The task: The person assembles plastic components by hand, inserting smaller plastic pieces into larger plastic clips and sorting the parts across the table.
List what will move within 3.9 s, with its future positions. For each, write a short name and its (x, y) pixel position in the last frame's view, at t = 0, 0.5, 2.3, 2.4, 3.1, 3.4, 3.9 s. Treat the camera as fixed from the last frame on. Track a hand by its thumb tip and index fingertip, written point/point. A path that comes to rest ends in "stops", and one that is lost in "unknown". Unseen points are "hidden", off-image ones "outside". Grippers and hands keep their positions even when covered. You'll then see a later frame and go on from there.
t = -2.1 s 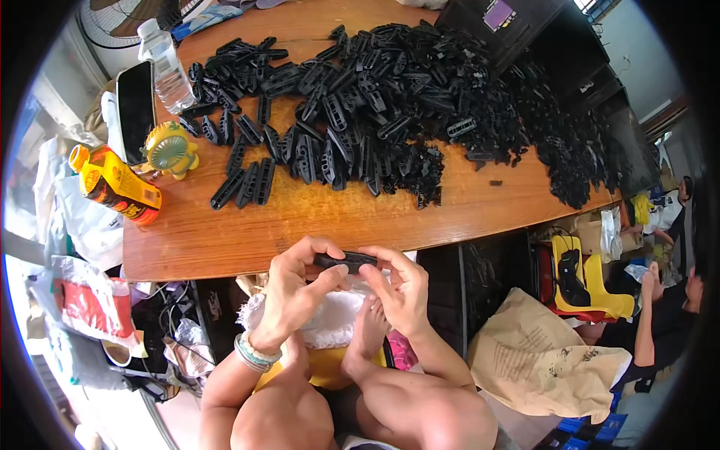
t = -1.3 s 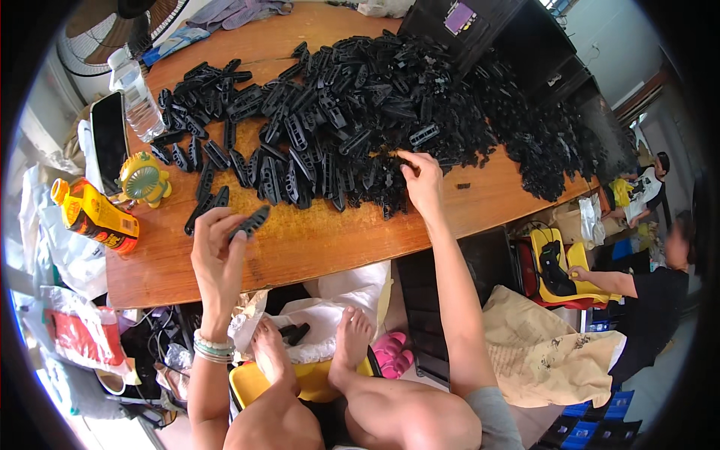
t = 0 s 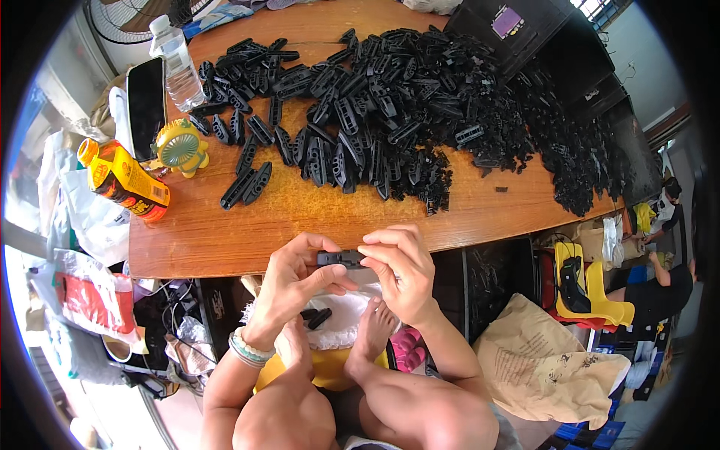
black plastic clip: (236, 189) (236, 189) (347, 237) (352, 247) (339, 256) (347, 270) hidden
black plastic clip: (257, 183) (257, 183) (257, 183) (257, 183) (257, 183) (257, 183) (272, 196)
left hand: (341, 266)/(334, 251) (340, 269)/(329, 254) (340, 255)/(334, 237) (343, 260)/(338, 241) (338, 264)/(330, 248) (337, 276)/(335, 253) (257, 215)/(254, 205)
right hand: (363, 259)/(363, 246) (356, 273)/(358, 245) (367, 246)/(366, 230) (368, 245)/(368, 230) (356, 267)/(354, 250) (364, 284)/(361, 270) (434, 166)/(435, 157)

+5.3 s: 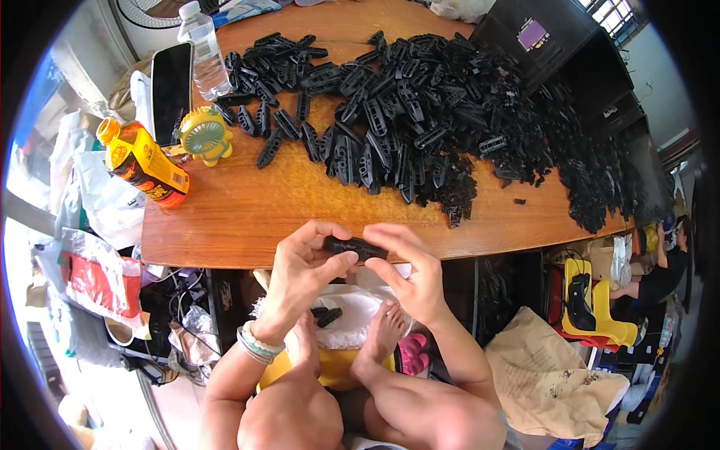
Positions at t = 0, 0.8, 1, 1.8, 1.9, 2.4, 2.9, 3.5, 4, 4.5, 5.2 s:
black plastic clip: (269, 148) (267, 144) (299, 175) (368, 252) (366, 259) (355, 252) (375, 314) hidden hidden hidden hidden
black plastic clip: (311, 142) (311, 142) (311, 142) (311, 142) (311, 142) (311, 142) (311, 142) (321, 202) (322, 200) (358, 253) (362, 266)
black plastic clip: (287, 125) (287, 125) (287, 125) (287, 125) (287, 125) (287, 125) (287, 125) (295, 167) (298, 187) stops
black plastic clip: (263, 118) (263, 118) (263, 118) (263, 118) (263, 118) (263, 118) (263, 118) (277, 151) (281, 168) stops
left hand: (352, 256)/(346, 235) (263, 159)/(262, 144) (280, 178)/(282, 171) (361, 257)/(353, 229) (368, 264)/(359, 234) (360, 260)/(353, 242) (311, 186)/(321, 164) (301, 195)/(318, 171) (316, 227)/(316, 210) (350, 266)/(350, 242) (360, 268)/(359, 256)
right hand: (371, 259)/(369, 234) (423, 193)/(418, 188) (435, 163)/(433, 154) (382, 243)/(379, 236) (381, 248)/(378, 241) (381, 257)/(383, 247) (377, 307)/(375, 302) (437, 192)/(434, 181) (428, 209)/(433, 202) (390, 257)/(392, 248) (376, 274)/(375, 259)

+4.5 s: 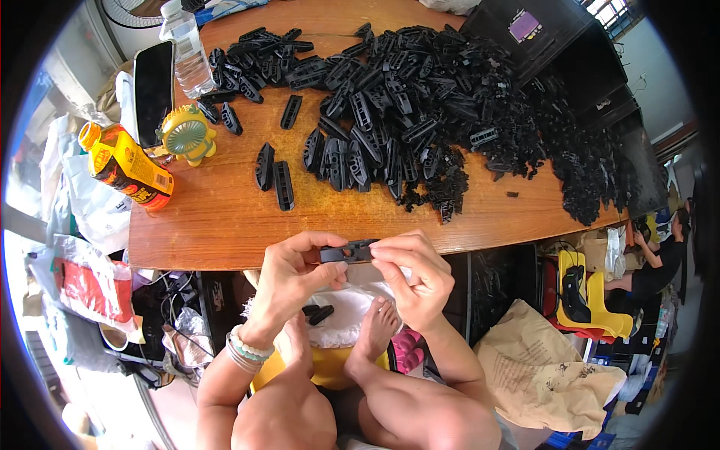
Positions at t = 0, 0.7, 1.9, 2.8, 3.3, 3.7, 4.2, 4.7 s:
black plastic clip: (283, 186) (283, 186) (349, 250) (352, 263) (349, 259) (352, 261) hidden hidden
black plastic clip: (264, 166) (264, 166) (264, 166) (264, 166) (264, 166) (264, 166) (269, 163) (291, 210)
small black plastic insert: hidden hidden (374, 237) (361, 257) hidden hidden hidden hidden
left hand: (339, 265)/(338, 240) (349, 267)/(348, 255) (344, 261)/(342, 240) (360, 276)/(341, 246) (351, 263)/(347, 248) (356, 265)/(353, 248) (268, 183)/(265, 158) (293, 218)/(287, 201)
right hand: (379, 255)/(382, 246) (366, 273)/(364, 257) (389, 247)/(392, 238) (375, 265)/(375, 255) (368, 268)/(369, 244) (368, 271)/(370, 250) (392, 255)/(390, 246) (421, 207)/(419, 198)

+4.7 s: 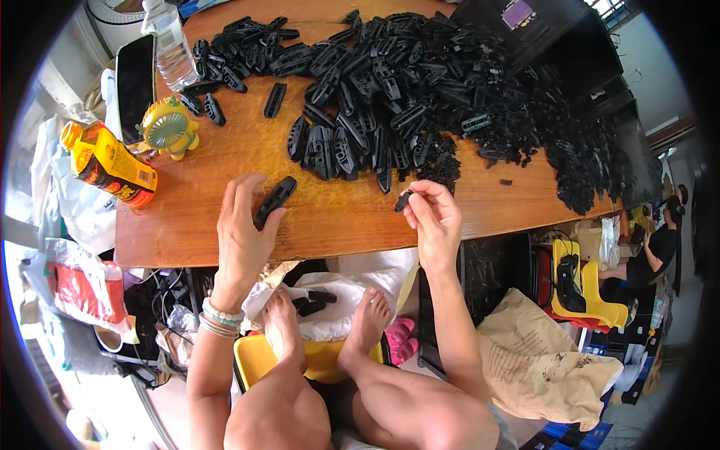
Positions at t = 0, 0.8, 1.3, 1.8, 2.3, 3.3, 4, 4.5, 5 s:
black plastic clip: (274, 201) (352, 250) (353, 259) (347, 251) hidden hidden hidden hidden hidden
black plastic clip: hidden hidden hidden hidden hidden (276, 176) (283, 213) (329, 236) (355, 265)
small black plastic insert: (403, 201) (364, 241) (362, 254) hidden hidden hidden hidden hidden hidden
small black plastic insert: hidden hidden hidden hidden hidden hidden hidden (372, 234) (362, 260)
left hand: (278, 209)/(271, 192) (348, 259)/(339, 243) (352, 268)/(326, 244) (344, 261)/(319, 244) (255, 107)/(236, 83) (286, 174)/(268, 138) (279, 228)/(271, 214) (325, 249)/(310, 234) (360, 275)/(350, 249)
right hand: (411, 195)/(409, 186) (376, 248)/(375, 237) (377, 255)/(374, 247) (362, 260)/(365, 239) (361, 281)/(362, 261) (433, 201)/(433, 192) (435, 168)/(436, 165) (380, 241)/(373, 224) (373, 263)/(371, 254)

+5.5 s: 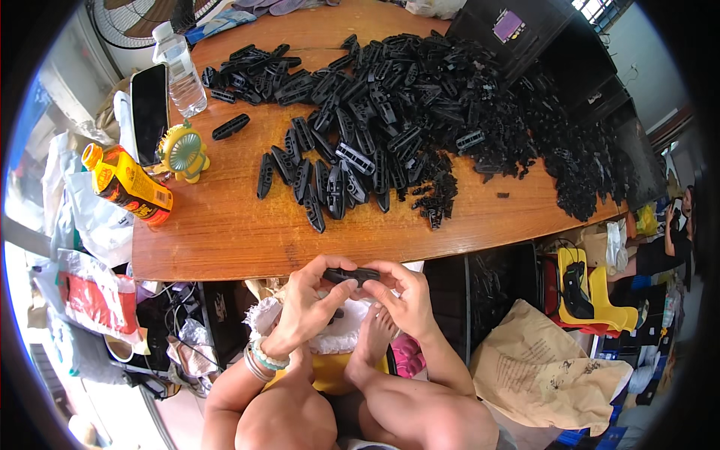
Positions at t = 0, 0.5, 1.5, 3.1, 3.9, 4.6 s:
black plastic clip: (314, 210) (312, 207) (352, 256) hidden hidden hidden
black plastic clip: (336, 191) (336, 191) (336, 191) (330, 205) (368, 241) (354, 269)
small black plastic insert: hidden hidden hidden hidden (383, 242) (369, 265)
left hand: (351, 283)/(347, 265) (321, 216)/(298, 216) (349, 268)/(340, 250) (325, 221)/(312, 217) (369, 267)/(358, 254) (363, 278)/(356, 259)
right hand: (364, 285)/(366, 269) (413, 247)/(411, 239) (379, 249)/(380, 244) (421, 188)/(423, 184) (390, 246)/(392, 232) (376, 271)/(378, 260)

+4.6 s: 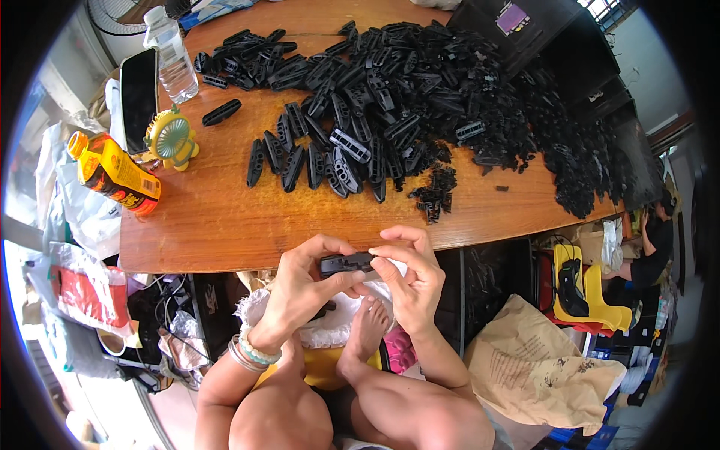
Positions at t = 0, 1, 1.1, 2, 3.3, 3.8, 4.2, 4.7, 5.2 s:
black plastic clip: (292, 169) (293, 162) (302, 177) (350, 249) (362, 261) hidden hidden hidden hidden
black plastic clip: (315, 165) (315, 165) (315, 165) (315, 165) (315, 165) (302, 172) (329, 217) (346, 254) (346, 266)
small black plastic insert: hidden hidden hidden hidden hidden hidden (415, 196) (370, 257) (361, 259)
left hand: (356, 272)/(349, 252) (293, 190)/(292, 173) (296, 207)/(299, 191) (343, 264)/(337, 241) (353, 254)/(347, 238) (302, 176)/(299, 164) (318, 235)/(316, 207) (341, 248)/(336, 214) (357, 276)/(356, 250)
right hand: (370, 265)/(372, 253) (436, 175)/(431, 165) (442, 159)/(437, 148) (386, 242)/(385, 236) (378, 273)/(376, 257) (462, 166)/(460, 160) (423, 195)/(418, 184) (378, 257)/(373, 249) (369, 257)/(372, 248)

